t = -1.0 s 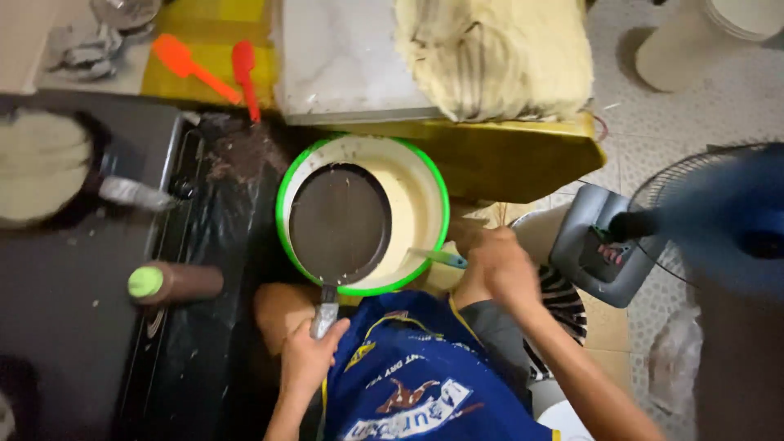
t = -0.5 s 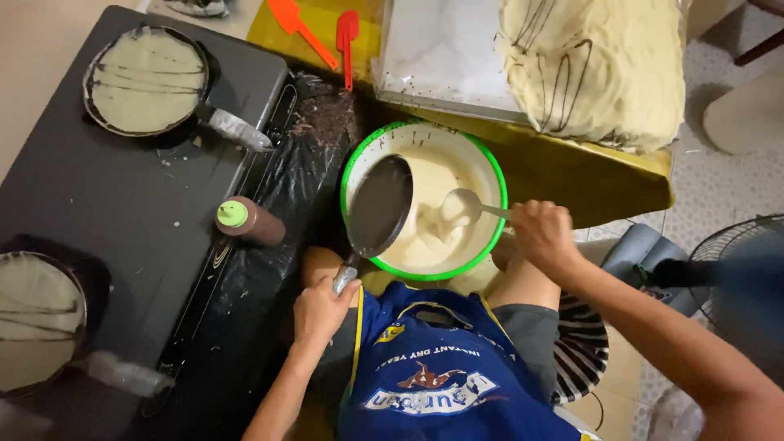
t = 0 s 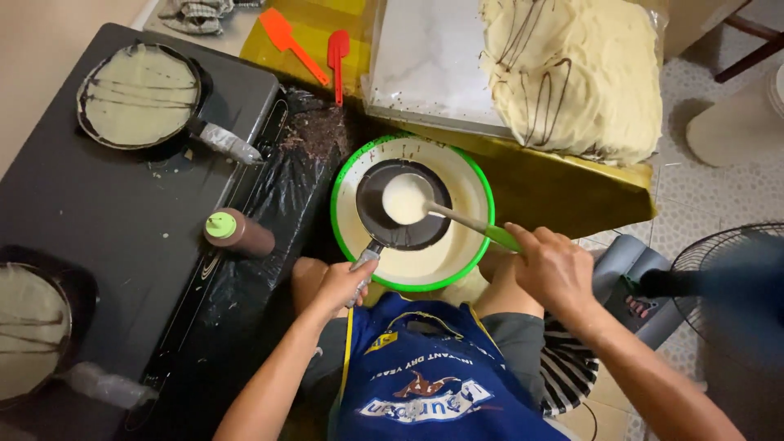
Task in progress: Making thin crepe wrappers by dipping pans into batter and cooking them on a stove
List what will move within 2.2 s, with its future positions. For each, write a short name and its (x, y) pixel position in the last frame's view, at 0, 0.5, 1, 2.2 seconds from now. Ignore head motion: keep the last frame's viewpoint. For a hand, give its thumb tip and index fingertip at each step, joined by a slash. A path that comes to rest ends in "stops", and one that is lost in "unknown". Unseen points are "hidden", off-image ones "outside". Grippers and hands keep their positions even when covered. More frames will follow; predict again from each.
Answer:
small black frying pan with foil-wrapped handle: (402, 208) (376, 197) (407, 178) (459, 210)
ladle with green handle: (453, 216) (440, 168) (438, 210) (504, 187)
left hand: (376, 261)/(368, 280) (358, 260)/(363, 283) (407, 266)/(406, 281) (416, 290)/(409, 301)
right hand: (523, 260)/(510, 229) (515, 220)/(498, 191) (531, 258)/(504, 233) (588, 255)/(570, 217)

